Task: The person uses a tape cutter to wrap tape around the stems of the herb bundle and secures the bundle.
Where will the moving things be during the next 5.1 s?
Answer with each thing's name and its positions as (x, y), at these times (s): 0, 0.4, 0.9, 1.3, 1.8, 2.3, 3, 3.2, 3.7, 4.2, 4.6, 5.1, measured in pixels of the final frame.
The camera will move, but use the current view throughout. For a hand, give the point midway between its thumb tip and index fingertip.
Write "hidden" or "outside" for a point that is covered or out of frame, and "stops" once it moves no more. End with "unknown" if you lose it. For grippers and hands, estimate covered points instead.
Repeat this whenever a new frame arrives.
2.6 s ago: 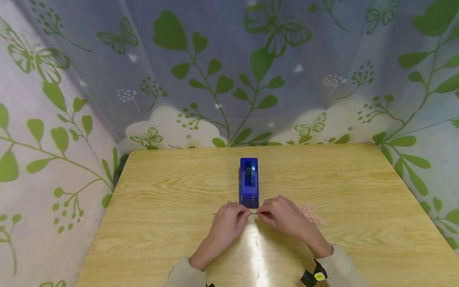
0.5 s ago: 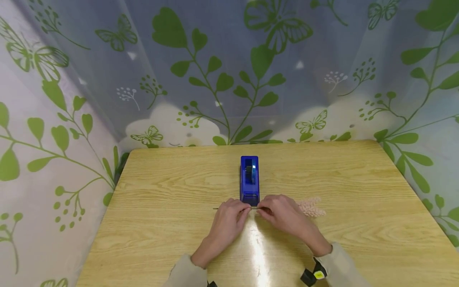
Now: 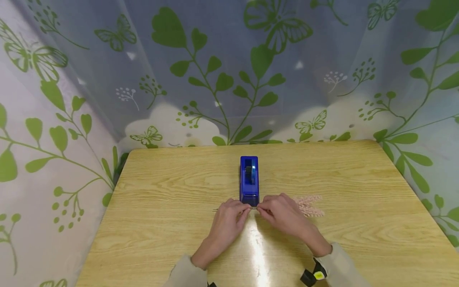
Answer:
right hand: (260, 209) (257, 206) (257, 204) (260, 207) (257, 205) (256, 203) (256, 201) (255, 202) (259, 201) stops

